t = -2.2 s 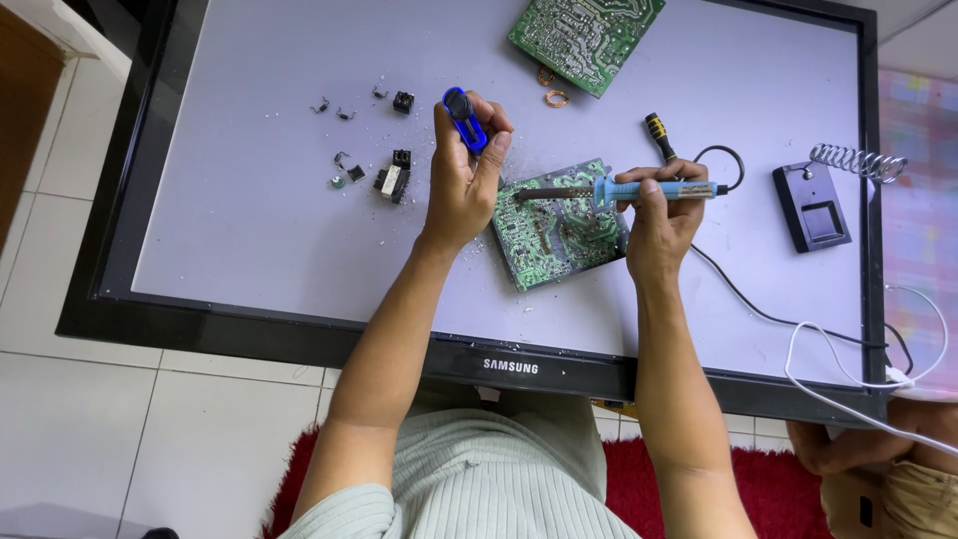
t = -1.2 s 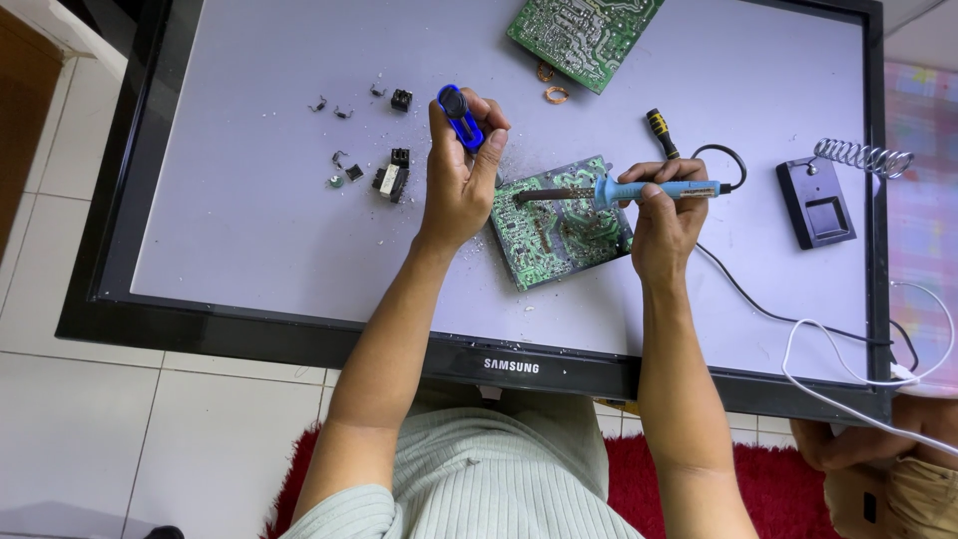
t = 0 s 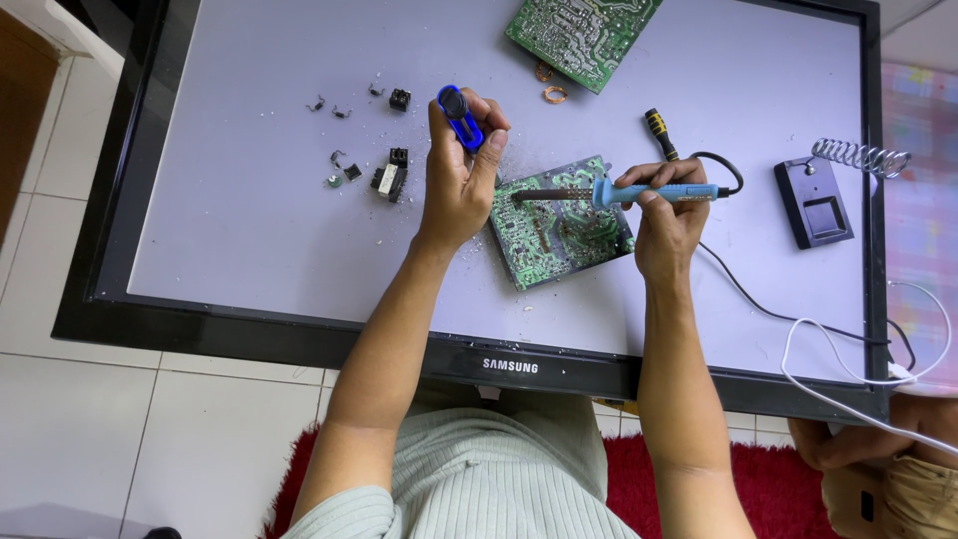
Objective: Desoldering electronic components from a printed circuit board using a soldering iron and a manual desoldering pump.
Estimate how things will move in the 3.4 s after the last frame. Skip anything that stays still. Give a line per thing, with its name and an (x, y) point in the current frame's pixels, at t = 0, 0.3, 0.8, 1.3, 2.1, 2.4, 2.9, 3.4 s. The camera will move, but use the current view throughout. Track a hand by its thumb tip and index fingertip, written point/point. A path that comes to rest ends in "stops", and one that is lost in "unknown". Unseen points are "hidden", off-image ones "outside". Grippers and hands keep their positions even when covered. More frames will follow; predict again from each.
blue desoldering pump: (460, 118) (460, 120) (461, 121) (463, 120) (455, 116) (457, 117) (465, 119) (483, 125)
left hand: (499, 134)/(485, 117) (499, 134)/(485, 118) (498, 133)/(486, 120) (500, 134)/(488, 118) (492, 129)/(479, 116) (496, 131)/(482, 115) (504, 134)/(490, 118) (517, 137)/(504, 122)
right hand: (642, 194)/(659, 184) (644, 198)/(659, 185) (650, 186)/(666, 180) (646, 190)/(661, 180) (650, 199)/(660, 183) (651, 197)/(661, 184) (650, 195)/(660, 186) (664, 192)/(674, 183)

